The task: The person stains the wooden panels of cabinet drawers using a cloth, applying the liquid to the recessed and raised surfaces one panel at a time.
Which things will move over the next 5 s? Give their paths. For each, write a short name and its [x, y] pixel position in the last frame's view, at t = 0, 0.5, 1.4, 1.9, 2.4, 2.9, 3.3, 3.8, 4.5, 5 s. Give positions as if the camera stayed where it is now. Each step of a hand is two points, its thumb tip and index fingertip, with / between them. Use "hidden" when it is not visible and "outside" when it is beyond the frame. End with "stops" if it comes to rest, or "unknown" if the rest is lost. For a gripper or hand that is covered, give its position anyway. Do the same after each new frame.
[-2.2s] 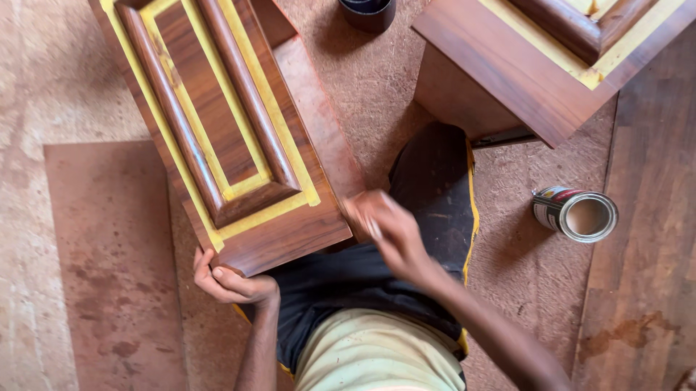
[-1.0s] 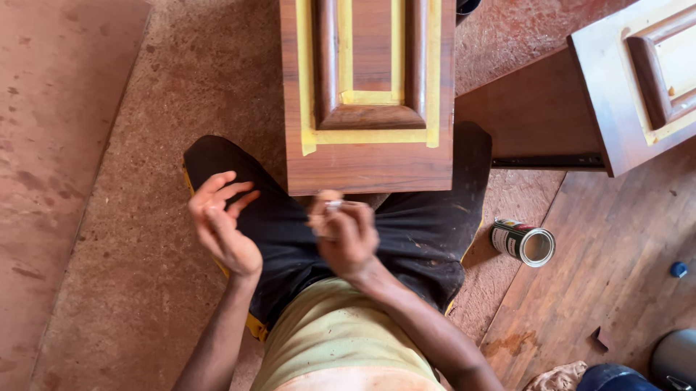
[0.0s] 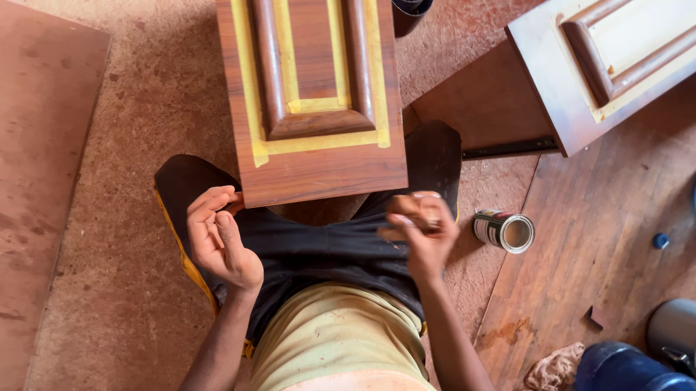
wooden drawer with yellow-taped front: [311, 49] [311, 49] [279, 50] [323, 70] stops
brown-stained cloth: [411, 213] [435, 196] [447, 172] [417, 155] [415, 152] [397, 103] [366, 72] [404, 65] [519, 8] [482, 82]
left hand: [221, 214]/[226, 198] [216, 218]/[226, 206] [240, 216]/[252, 220] [356, 214]/[346, 214] [382, 162]/[372, 159] [311, 92]/[304, 97] outside outside outside [426, 35]/[405, 61]
right hand: [403, 210]/[417, 201] [439, 191]/[441, 191] [471, 186]/[448, 166] [444, 175]/[431, 155] [435, 176]/[424, 144] [513, 98]/[486, 78] [454, 56]/[462, 32] [463, 56]/[447, 50] [544, 3]/outside [516, 43]/outside

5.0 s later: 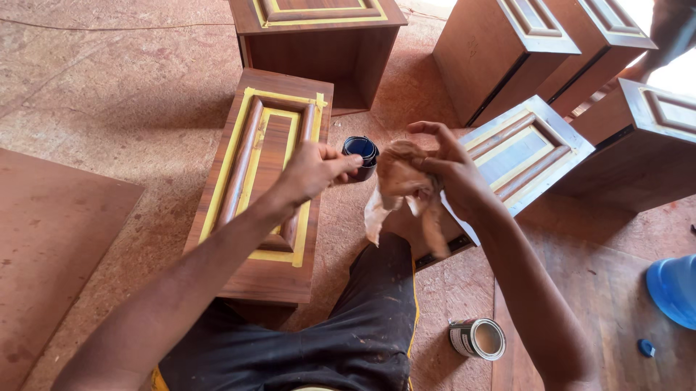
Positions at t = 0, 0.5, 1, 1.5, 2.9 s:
wooden drawer with yellow-taped front: [270, 174] [270, 174] [270, 174] [270, 174] [274, 189]
brown-stained cloth: [405, 187] [391, 194] [372, 183] [441, 262] [474, 367]
left hand: [359, 161]/[352, 175] [378, 171]/[376, 187] [372, 178]/[374, 188] [345, 211]/[337, 199] [217, 264]/[210, 245]
right hand: [418, 163]/[412, 132] [402, 182]/[399, 138] [403, 198]/[377, 196] [457, 276]/[459, 254] [492, 366]/[474, 357]

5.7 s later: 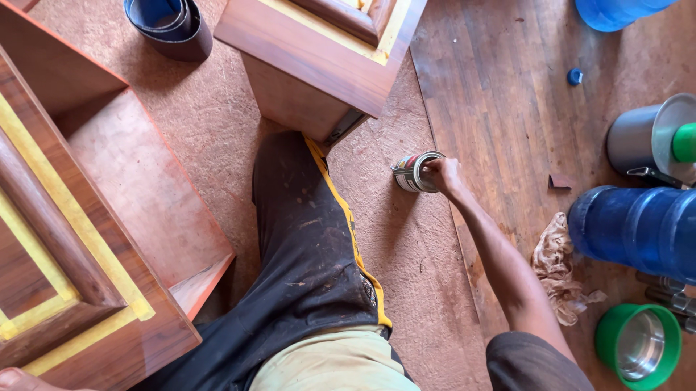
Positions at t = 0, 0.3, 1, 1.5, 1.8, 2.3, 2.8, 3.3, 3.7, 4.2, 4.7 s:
wooden drawer with yellow-taped front: hidden hidden [59, 229] [42, 231] [39, 229] [39, 234] [14, 189] [26, 180] [10, 184] [5, 182] outside
brown-stained cloth: [430, 171] [430, 171] [431, 170] [431, 172] [433, 172] [435, 173] [436, 183] [442, 188] [437, 189] [439, 189] [395, 173]
right hand: [427, 171]/[424, 167] [431, 171]/[428, 170] [434, 170]/[432, 164] [431, 171]/[440, 169] [433, 169]/[433, 164] [433, 177]/[432, 172] [438, 171]/[442, 170] [433, 181]/[433, 179] [437, 185]/[435, 183] [440, 180]/[442, 174] [414, 158]/[404, 142]

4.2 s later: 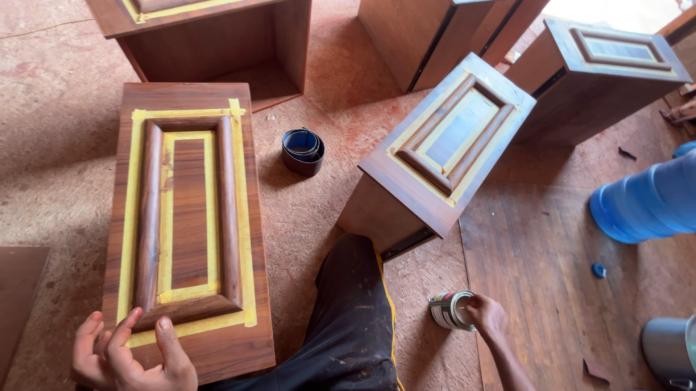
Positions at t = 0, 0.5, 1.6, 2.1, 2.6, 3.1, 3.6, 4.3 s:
wooden drawer with yellow-taped front: [189, 213] [171, 227] [166, 216] [164, 213] [176, 214] [177, 213] [175, 214] [180, 217]
brown-stained cloth: [467, 310] [435, 281] [242, 182] [241, 242] [259, 93] [267, 168] [153, 95] [236, 80]
left hand: [161, 323]/[138, 330] [162, 323]/[135, 319] [157, 288]/[121, 283] [147, 289]/[114, 284] [150, 291]/[118, 288] [155, 290]/[123, 286] [148, 291]/[115, 289] [151, 291]/[122, 288]
right hand: [469, 301]/[470, 296] [453, 271]/[445, 256] [249, 177]/[238, 189] [270, 237]/[248, 248] [253, 85]/[258, 85] [278, 163]/[281, 164] [150, 88]/[152, 91] [227, 85]/[231, 73]

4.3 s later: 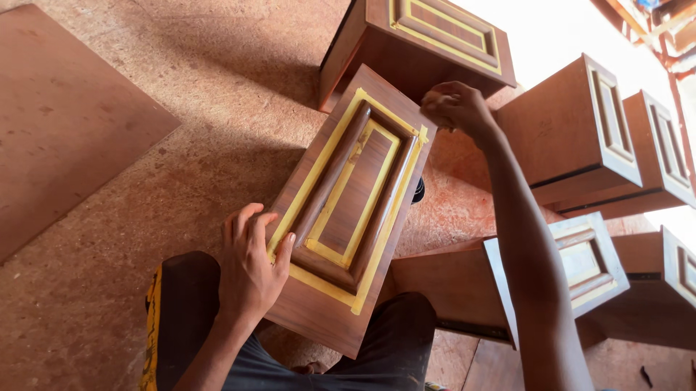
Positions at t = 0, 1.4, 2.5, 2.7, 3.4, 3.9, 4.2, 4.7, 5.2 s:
wooden drawer with yellow-taped front: [355, 193] [341, 190] [345, 185] [348, 187] [343, 196] [341, 187] [338, 189] [341, 187] [345, 185]
brown-stained cloth: [436, 109] [302, 225] [387, 73] [392, 79] [355, 136] [312, 247] [361, 275] [362, 269] [345, 288]
left hand: [292, 235]/[271, 216] [249, 233]/[252, 202] [254, 227]/[255, 207] [256, 226]/[256, 209] [256, 226]/[255, 211] [251, 222]/[252, 208] [253, 221]/[252, 206] stops
right hand: [429, 108]/[434, 101] [330, 205]/[301, 224] [378, 80]/[382, 80] [391, 69]/[394, 77] [362, 134]/[342, 124] [347, 264]/[306, 255] [376, 287]/[357, 281] [395, 280]/[358, 277] [382, 289]/[348, 284]

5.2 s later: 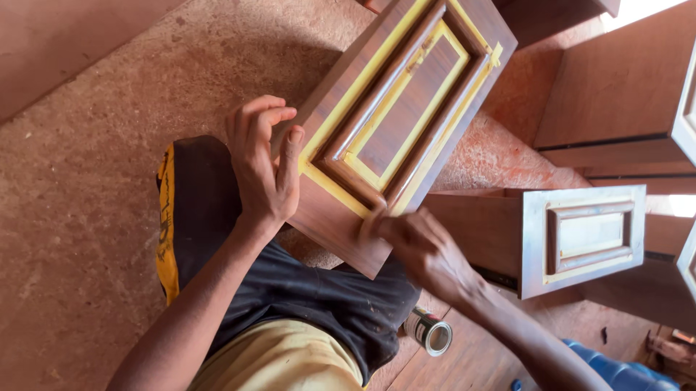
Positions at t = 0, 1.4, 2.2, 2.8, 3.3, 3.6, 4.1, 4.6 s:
wooden drawer with yellow-taped front: [405, 109] [420, 104] [418, 104] [412, 121] [419, 117] [429, 108] [423, 99] [423, 99]
brown-stained cloth: [373, 226] [449, 93] outside [490, 55] [468, 122] [379, 251] [360, 290] [289, 144]
left hand: [296, 129]/[290, 116] [289, 115]/[286, 108] [334, 127]/[307, 102] [321, 129]/[283, 87] [317, 116]/[290, 89] [320, 101]/[297, 81] [172, 113]/[193, 101] [61, 170]/[96, 146]
right hand: [411, 235]/[378, 223] [455, 89]/[437, 92] outside [487, 46]/[483, 60] [477, 113]/[470, 108] [376, 267]/[382, 256] [391, 309]/[369, 292] [315, 143]/[281, 142]

